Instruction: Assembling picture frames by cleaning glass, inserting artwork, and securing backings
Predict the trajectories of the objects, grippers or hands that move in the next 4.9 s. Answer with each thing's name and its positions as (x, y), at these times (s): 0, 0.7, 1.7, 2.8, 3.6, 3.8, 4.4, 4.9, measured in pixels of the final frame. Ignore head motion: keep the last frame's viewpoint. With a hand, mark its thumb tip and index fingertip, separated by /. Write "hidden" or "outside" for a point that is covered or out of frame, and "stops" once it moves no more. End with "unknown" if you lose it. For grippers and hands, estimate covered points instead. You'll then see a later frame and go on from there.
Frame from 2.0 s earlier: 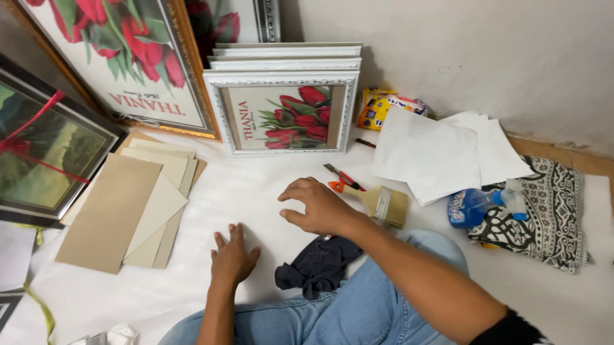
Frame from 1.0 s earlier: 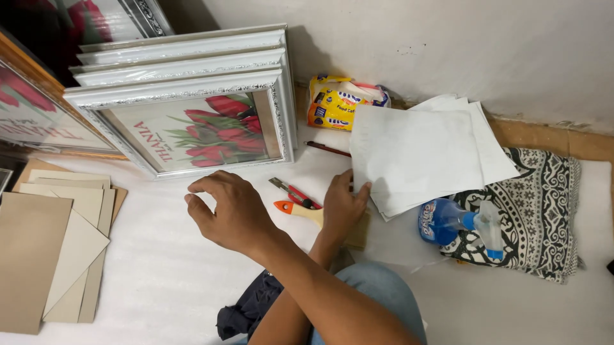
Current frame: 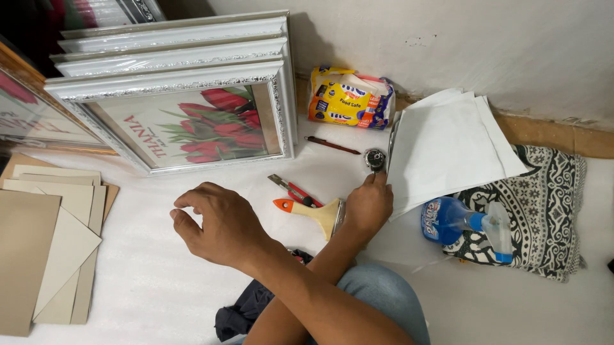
white paper sheets: (443, 151) (425, 145) (411, 131) stops
white picture frame with grey tulip print: hidden hidden outside outside outside outside (120, 285) (103, 291)
left hand: (386, 188)/(382, 175) (374, 177)/(366, 166) outside outside outside outside (64, 309)/(84, 320) (43, 329)/(38, 326)
right hand: (179, 212)/(181, 206) (186, 217)/(187, 209) (195, 269)/(195, 253) outside outside/(78, 324) (169, 251)/(179, 230) (221, 223)/(231, 207) (218, 222)/(225, 202)

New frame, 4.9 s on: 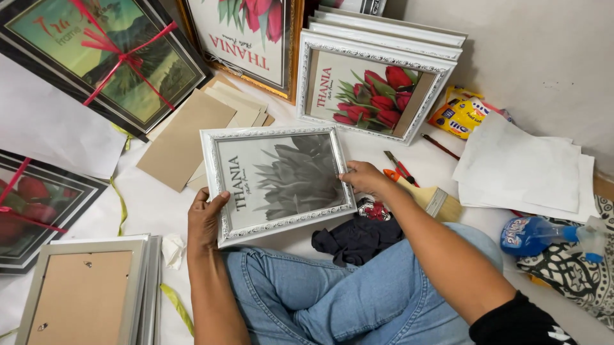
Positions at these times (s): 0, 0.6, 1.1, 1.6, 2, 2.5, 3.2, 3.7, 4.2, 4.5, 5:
white picture frame with grey tulip print: (278, 182) (265, 195) (259, 195) (244, 193) (254, 191) (257, 191) (293, 188) (297, 191) (289, 187) (284, 164) (288, 184)
dark cleaning cloth: (357, 236) (338, 247) (268, 201) (306, 165) (204, 148) (317, 152) (372, 236) stops
left hand: (225, 195)/(218, 193) (224, 197)/(219, 190) (230, 195)/(226, 189) (226, 193)/(229, 190) (226, 194)/(229, 191) (227, 192)/(229, 189) (219, 190)/(224, 186) (219, 188)/(216, 176) (209, 189)/(217, 179) (191, 187)/(217, 185) (228, 186)/(230, 191)
right hand: (342, 178)/(345, 168) (345, 245)/(347, 229) (272, 231)/(276, 212) (310, 187)/(312, 175) (224, 168)/(224, 149) (330, 176)/(332, 167) (372, 169)/(377, 140) (380, 165)/(361, 149) (364, 157)/(357, 144) (360, 147)/(368, 148) (348, 160)/(353, 162)

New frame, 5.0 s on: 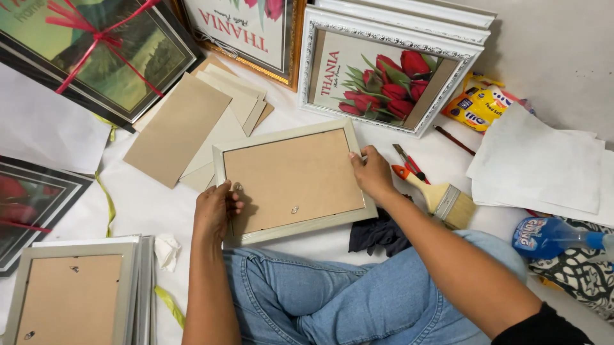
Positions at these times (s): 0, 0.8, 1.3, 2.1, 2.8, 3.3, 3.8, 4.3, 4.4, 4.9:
white picture frame with grey tulip print: (293, 182) (299, 183) (299, 182) (299, 187) (298, 191) (303, 197) (303, 197) (303, 197) (303, 197) (297, 199)
red utility knife: (411, 164) (411, 164) (411, 164) (400, 156) (396, 155) (404, 170) (377, 232) (359, 180) (359, 165) (340, 152)
brown backing board: (293, 182) (299, 183) (299, 181) (299, 186) (298, 189) (303, 195) (303, 195) (303, 195) (303, 195) (298, 199)
left hand: (227, 182)/(229, 186) (256, 194)/(238, 191) (251, 197)/(234, 196) (247, 200)/(242, 204) (262, 206)/(247, 201) (301, 231)/(287, 220) (361, 248)/(342, 245) (356, 258)/(348, 248) (322, 228)/(316, 216) (239, 196)/(221, 190)
right hand: (354, 153)/(359, 156) (363, 182)/(374, 167) (384, 195)/(394, 190) (410, 174)/(417, 159) (401, 161)/(401, 154) (400, 181)/(403, 167) (382, 243)/(376, 201) (363, 191)/(357, 167) (366, 177)/(356, 155) (347, 162)/(342, 144)

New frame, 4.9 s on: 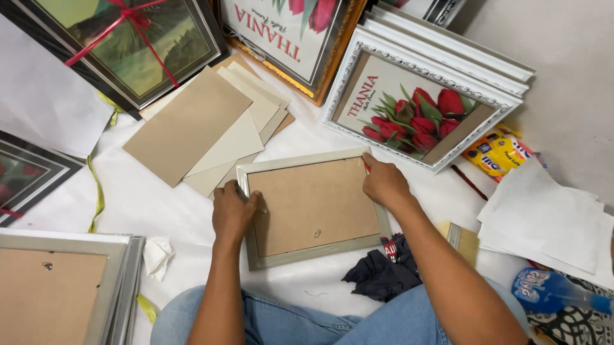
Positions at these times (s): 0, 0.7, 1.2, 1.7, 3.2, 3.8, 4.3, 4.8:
white picture frame with grey tulip print: (313, 206) (309, 204) (312, 203) (310, 206) (311, 201) (313, 199) (315, 198) (315, 190)
red utility knife: (367, 167) (373, 222) (286, 227) (243, 210) hidden (429, 210) stops
brown backing board: (313, 206) (309, 204) (313, 200) (313, 204) (311, 201) (313, 199) (315, 197) (314, 190)
left hand: (254, 193)/(233, 183) (248, 199)/(234, 185) (247, 202)/(240, 193) (242, 206)/(239, 194) (259, 207)/(240, 200) (259, 205)/(240, 195) (289, 245)/(279, 229) (285, 234)/(286, 227)
right hand: (372, 178)/(366, 158) (380, 234)/(377, 213) (298, 235)/(295, 211) (257, 216)/(256, 193) (394, 204)/(396, 199) (373, 189)/(383, 191) (355, 230)/(359, 217) (360, 232)/(358, 219)

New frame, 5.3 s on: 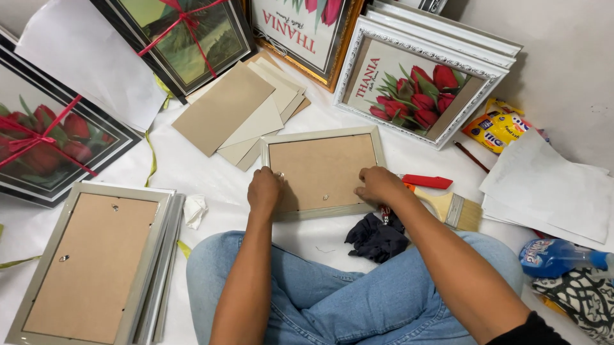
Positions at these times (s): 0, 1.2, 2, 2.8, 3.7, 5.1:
brown backing board: (323, 172) (321, 175) (321, 174) (320, 178) (216, 115) (201, 146)
left hand: (279, 179)/(272, 178) (275, 179)/(274, 180) (277, 179)/(275, 180) (275, 164)/(276, 170) (194, 157)/(185, 154) (303, 204)/(286, 200)
right hand: (361, 191)/(364, 182) (366, 177)/(378, 177) (368, 179)/(377, 178) (369, 177)/(377, 171) (358, 170)/(364, 164) (358, 193)/(373, 180)

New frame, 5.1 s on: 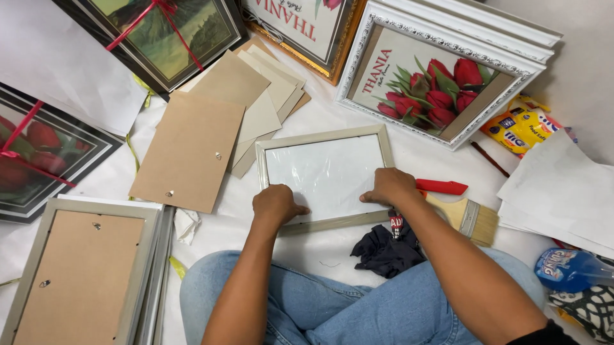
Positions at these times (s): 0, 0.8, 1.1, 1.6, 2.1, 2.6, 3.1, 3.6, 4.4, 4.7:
white picture frame with grey tulip print: (326, 178) (327, 180) (327, 180) (327, 180) (327, 180) (329, 180) (323, 178) (314, 171) stops
dark cleaning cloth: (388, 249) (388, 249) (388, 249) (388, 249) (388, 249) (388, 249) (388, 249) (388, 249) (397, 250) (426, 219)
clear plastic sheet: (324, 178) (324, 179) (326, 182) (327, 186) (332, 207) (343, 250) stops
left hand: (306, 211)/(286, 206) (297, 198)/(281, 194) (294, 195)/(290, 192) (293, 191)/(285, 174) (302, 213)/(306, 213) (287, 193)/(278, 198) (271, 182)/(255, 185) (271, 183)/(249, 176) (289, 198)/(261, 177) (297, 195)/(269, 172)
right hand: (366, 198)/(381, 182) (366, 184)/(377, 177) (365, 186)/(369, 188) (366, 176)/(364, 167) (357, 185)/(368, 192) (371, 199)/(382, 203) (377, 177)/(389, 169) (385, 171)/(387, 162) (403, 201)/(406, 194) (466, 124)/(464, 131)

